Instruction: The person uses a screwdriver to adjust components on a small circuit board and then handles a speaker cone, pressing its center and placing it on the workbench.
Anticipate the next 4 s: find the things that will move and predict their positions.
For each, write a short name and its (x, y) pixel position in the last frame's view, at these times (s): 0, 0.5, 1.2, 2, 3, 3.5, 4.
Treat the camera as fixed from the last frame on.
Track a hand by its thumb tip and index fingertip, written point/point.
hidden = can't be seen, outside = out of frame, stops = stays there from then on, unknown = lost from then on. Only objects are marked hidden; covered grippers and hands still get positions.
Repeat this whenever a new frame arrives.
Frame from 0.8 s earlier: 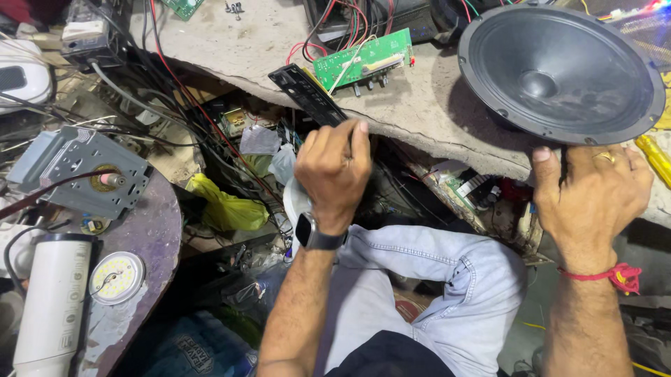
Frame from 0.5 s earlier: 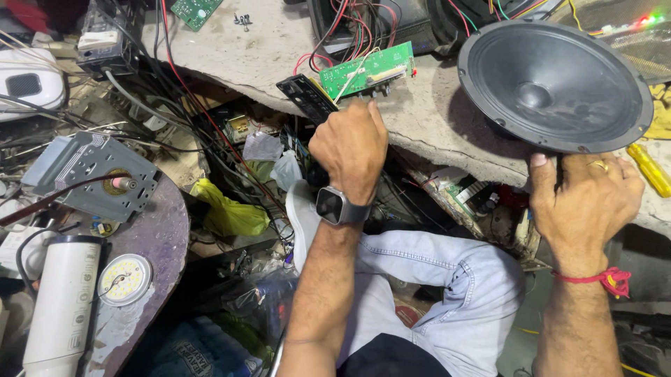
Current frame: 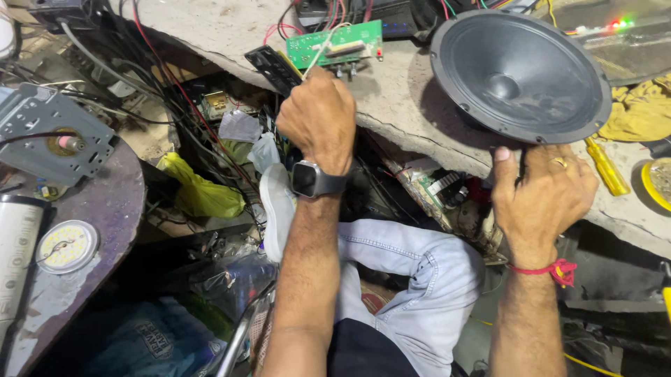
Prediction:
left hand: (331, 77)/(322, 86) (322, 81)/(315, 89) (330, 86)/(316, 93) (329, 84)/(316, 91) (329, 80)/(318, 78) (334, 85)/(324, 85) (344, 82)/(330, 83)
right hand: (506, 162)/(526, 159) (497, 162)/(529, 154) (499, 160)/(531, 147) (500, 158)/(534, 148) (498, 156)/(534, 148) (497, 157)/(532, 148) (502, 160)/(537, 148)

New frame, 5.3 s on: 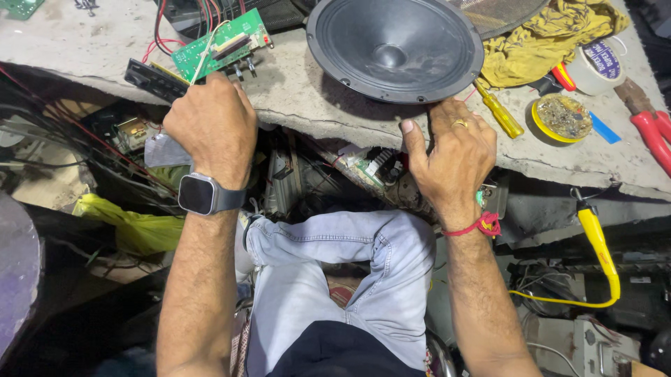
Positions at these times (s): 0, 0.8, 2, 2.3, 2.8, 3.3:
left hand: (238, 86)/(220, 96) (301, 161)/(292, 160) (327, 285)/(322, 287) (327, 282)/(323, 284) (247, 143)/(236, 140) (236, 81)/(224, 99)
right hand: (406, 124)/(434, 103) (411, 122)/(436, 94) (427, 124)/(441, 111) (426, 125)/(442, 114) (421, 127)/(438, 122) (420, 128)/(439, 120)

